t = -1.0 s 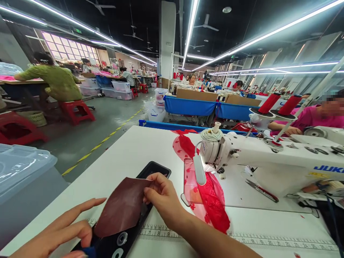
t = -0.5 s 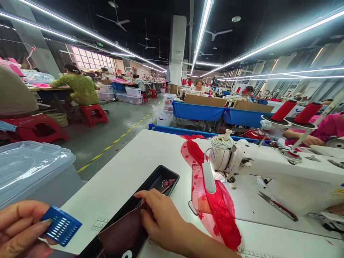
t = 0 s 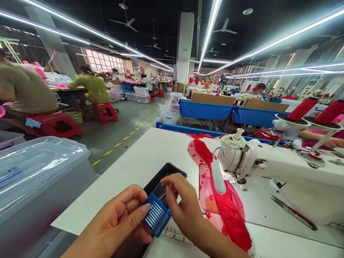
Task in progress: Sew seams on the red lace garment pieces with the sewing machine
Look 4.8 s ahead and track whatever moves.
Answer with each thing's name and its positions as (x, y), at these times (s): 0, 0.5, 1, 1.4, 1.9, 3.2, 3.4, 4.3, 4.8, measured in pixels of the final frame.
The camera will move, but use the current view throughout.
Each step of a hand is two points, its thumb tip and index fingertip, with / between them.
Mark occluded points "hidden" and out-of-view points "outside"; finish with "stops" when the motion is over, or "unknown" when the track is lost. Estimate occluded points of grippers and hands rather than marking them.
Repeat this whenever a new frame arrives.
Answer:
brown sandpaper sheet: (137, 231) (141, 237) stops
right hand: (169, 189)/(160, 184) (189, 178)/(183, 177) (180, 183)/(175, 181) (181, 181)/(177, 177) (183, 179)/(177, 177) (181, 181)/(176, 182) (179, 182)/(174, 184) (179, 184)/(173, 182) (178, 186)/(171, 182)

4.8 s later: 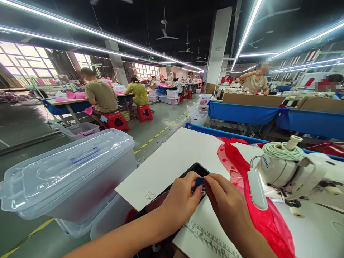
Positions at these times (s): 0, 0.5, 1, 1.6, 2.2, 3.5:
blue needle pack: (200, 185) (200, 182) (201, 181) (200, 182) (167, 196) hidden
sewing machine needle: hidden hidden (215, 178) (231, 140) (227, 143) (219, 158)
left hand: (204, 186)/(204, 189) (209, 182)/(206, 180) (208, 180)/(206, 177) (204, 180)/(205, 177) (172, 208)/(174, 186) (190, 197)/(183, 185)
right hand: (210, 184)/(203, 179) (212, 181)/(206, 182) (224, 169)/(221, 170) (229, 139)/(231, 142) (228, 142)/(231, 142) (218, 162)/(221, 159)

